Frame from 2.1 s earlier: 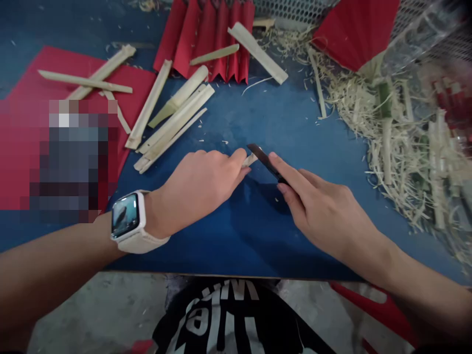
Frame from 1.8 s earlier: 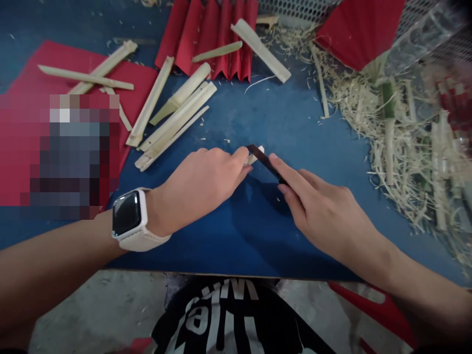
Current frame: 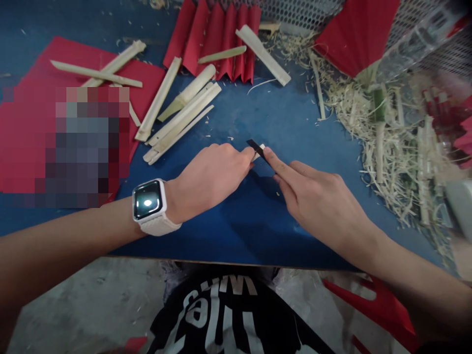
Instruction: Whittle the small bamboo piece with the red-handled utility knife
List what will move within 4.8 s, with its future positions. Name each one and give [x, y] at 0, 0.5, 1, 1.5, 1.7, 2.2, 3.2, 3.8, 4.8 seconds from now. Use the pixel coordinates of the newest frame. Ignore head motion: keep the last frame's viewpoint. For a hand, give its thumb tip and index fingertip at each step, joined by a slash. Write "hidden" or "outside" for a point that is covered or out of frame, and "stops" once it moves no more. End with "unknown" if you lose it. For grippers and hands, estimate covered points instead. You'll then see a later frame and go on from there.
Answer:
left hand: [247, 162]/[243, 156] [246, 160]/[240, 159] [249, 164]/[238, 162] [253, 161]/[238, 168] [249, 163]/[238, 168] [251, 160]/[237, 169] [250, 160]/[238, 165] [251, 159]/[234, 162] [252, 160]/[234, 162]
right hand: [286, 176]/[262, 150] [280, 176]/[259, 148] [279, 179]/[272, 152] [280, 182]/[268, 149] [279, 180]/[263, 147] [282, 183]/[266, 151] [284, 179]/[265, 145] [282, 177]/[264, 141] [278, 176]/[264, 138]

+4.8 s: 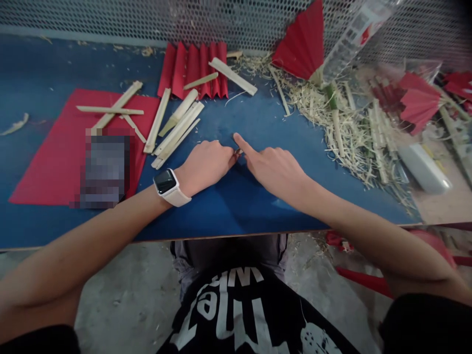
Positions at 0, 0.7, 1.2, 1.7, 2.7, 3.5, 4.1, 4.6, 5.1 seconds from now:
red-handled utility knife: [248, 158] [251, 164] [251, 164] [256, 169] hidden [280, 126] [274, 125] [257, 156] [255, 159]
left hand: [236, 154]/[223, 160] [236, 154]/[223, 160] [236, 155]/[223, 159] [236, 154]/[224, 159] [246, 158]/[220, 172] [250, 169]/[238, 165] [230, 157]/[226, 161] [222, 158]/[218, 165] [223, 158]/[219, 163]
right hand: [258, 163]/[241, 136] [264, 168]/[243, 141] stops

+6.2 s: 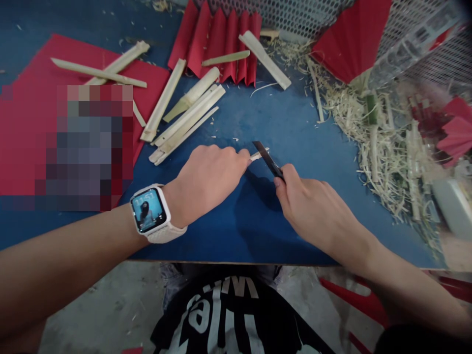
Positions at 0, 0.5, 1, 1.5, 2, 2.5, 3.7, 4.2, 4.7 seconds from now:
red-handled utility knife: [279, 173] [271, 166] [272, 170] [272, 168] [268, 159] [273, 167] [272, 166] stops
small flat bamboo piece: [254, 157] [253, 156] [254, 156] [258, 154] [257, 151] [260, 154] [259, 150] stops
left hand: [242, 161]/[236, 164] [242, 161]/[233, 163] [245, 161]/[235, 161] [255, 156]/[240, 158] [249, 155]/[239, 156] [247, 155]/[242, 156] [253, 152]/[242, 154] [253, 152]/[240, 153] [254, 151]/[239, 149]
right hand: [277, 182]/[279, 189] [271, 174]/[279, 177] [274, 181]/[281, 181] [273, 178]/[280, 179] [270, 168]/[275, 167] [274, 177]/[282, 175] [279, 178]/[280, 172] [281, 178]/[280, 171] [283, 176]/[278, 166]

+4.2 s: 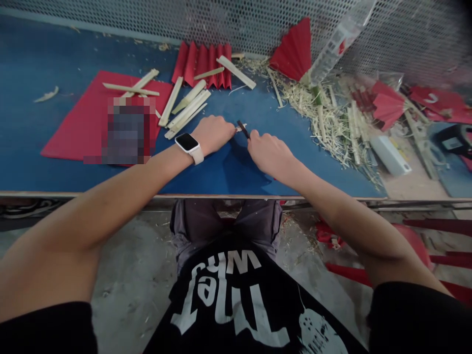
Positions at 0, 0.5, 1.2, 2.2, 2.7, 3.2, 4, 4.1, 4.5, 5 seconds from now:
red-handled utility knife: [248, 136] [246, 134] [243, 129] [244, 126] [246, 131] [244, 127] [247, 129] [245, 128] [244, 123] [253, 119]
left hand: [233, 130]/[226, 135] [234, 129]/[225, 133] [234, 128]/[225, 133] [234, 128]/[225, 133] [235, 127]/[225, 131] [235, 128]/[225, 132] [235, 127]/[224, 131] [235, 127]/[224, 131] [232, 126]/[222, 131] [234, 121]/[225, 123]
right hand: [253, 142]/[255, 142] [254, 140]/[253, 139] [252, 136]/[248, 134] [252, 132]/[247, 131] [255, 137]/[253, 136] [257, 138]/[248, 134] [253, 135]/[245, 130] [253, 135]/[245, 130] [250, 125]/[248, 128] unknown

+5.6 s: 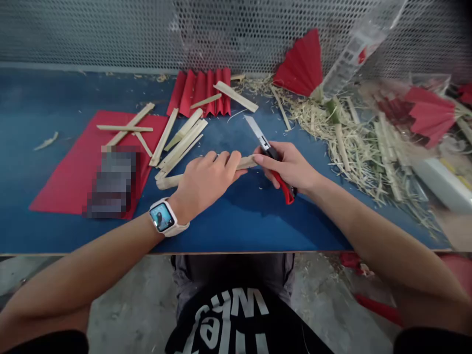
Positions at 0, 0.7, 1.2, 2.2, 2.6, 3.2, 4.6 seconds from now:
red-handled utility knife: [270, 154] [264, 157] [267, 155] [259, 178] [257, 193] stops
small flat bamboo piece: [242, 164] [242, 171] [242, 169] [237, 178] stops
left hand: [243, 169]/[232, 162] [243, 179]/[237, 168] [238, 176]/[233, 173] [228, 187]/[236, 179] [227, 186]/[236, 178] [228, 187]/[236, 179] [229, 185]/[234, 184]
right hand: [248, 156]/[254, 161] [247, 165]/[251, 169] [247, 160]/[252, 161] [258, 186]/[250, 172] [258, 200]/[248, 177] [258, 202]/[249, 180] [267, 207]/[251, 180]

